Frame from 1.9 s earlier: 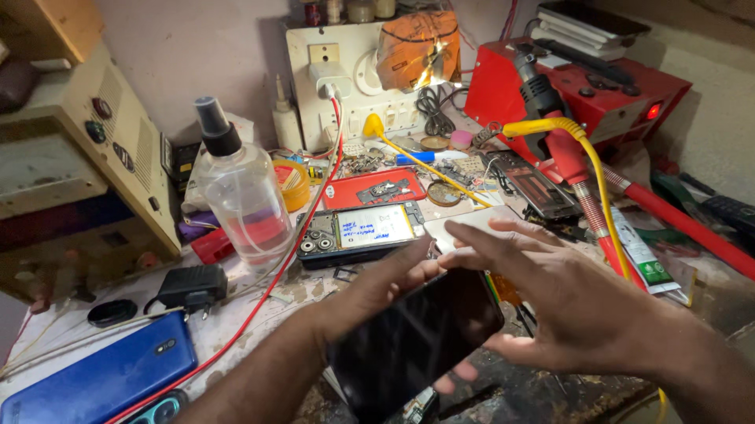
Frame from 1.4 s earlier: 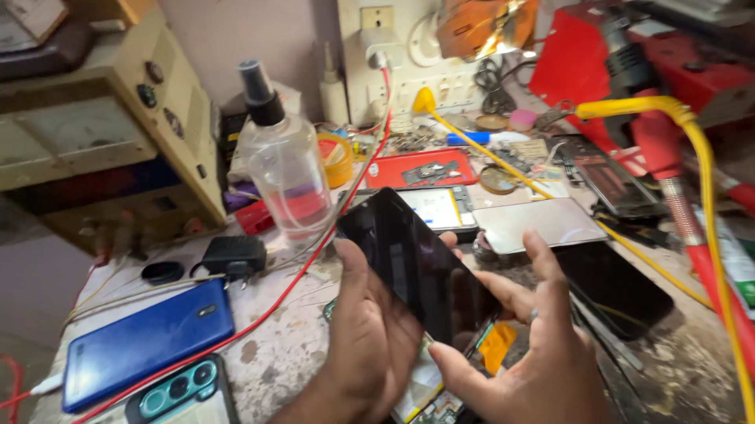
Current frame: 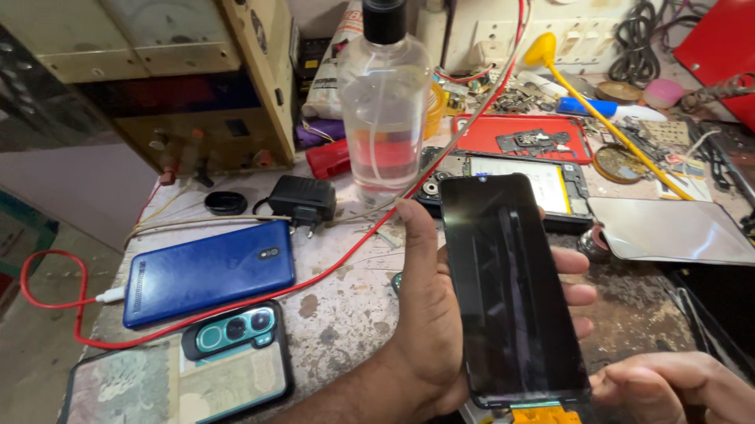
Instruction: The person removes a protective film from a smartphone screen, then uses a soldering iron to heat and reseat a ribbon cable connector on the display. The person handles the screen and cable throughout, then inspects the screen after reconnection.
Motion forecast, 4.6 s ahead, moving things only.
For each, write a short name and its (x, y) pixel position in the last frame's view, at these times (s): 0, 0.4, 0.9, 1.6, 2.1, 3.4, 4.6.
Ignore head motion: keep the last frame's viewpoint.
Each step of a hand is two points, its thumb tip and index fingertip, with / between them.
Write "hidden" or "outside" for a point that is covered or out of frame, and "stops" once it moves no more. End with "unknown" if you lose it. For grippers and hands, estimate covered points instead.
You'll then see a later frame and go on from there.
black phone display with orange ribbon cable: (513, 289) (511, 285) (512, 283) (511, 284) (513, 285) (518, 282) (446, 242)
left hand: (393, 209)/(549, 235) (389, 210)/(552, 240) (396, 208)/(556, 238) (402, 208)/(550, 226) (404, 207)/(553, 231) (405, 203)/(572, 260) (364, 199)/(466, 178)
right hand: (639, 367)/(629, 372) (638, 367)/(630, 374) (666, 412)/outside outside outside (609, 416)/(648, 413) (694, 246)/(548, 166)

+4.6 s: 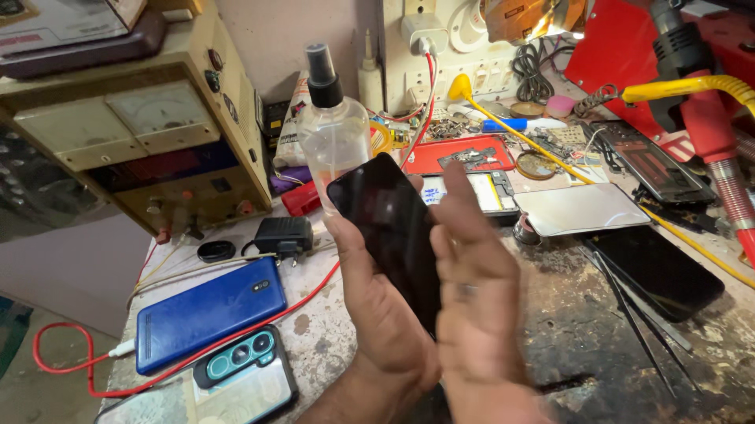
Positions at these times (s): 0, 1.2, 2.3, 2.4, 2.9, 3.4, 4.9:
black phone display with orange ribbon cable: (401, 245) (421, 260) (449, 280) (452, 281) (435, 271) (418, 262) (452, 319)
left hand: (331, 223)/(406, 194) (320, 221)/(428, 188) (350, 234)/(468, 205) (351, 232)/(469, 207) (338, 227)/(440, 193) (349, 237)/(414, 187) (382, 272)/(399, 240)
right hand: (510, 204)/(453, 174) (586, 249)/(563, 272) (500, 314)/(541, 220) (471, 325)/(533, 219) (627, 332)/(585, 258) (563, 375)/(535, 349) (537, 372)/(537, 338)

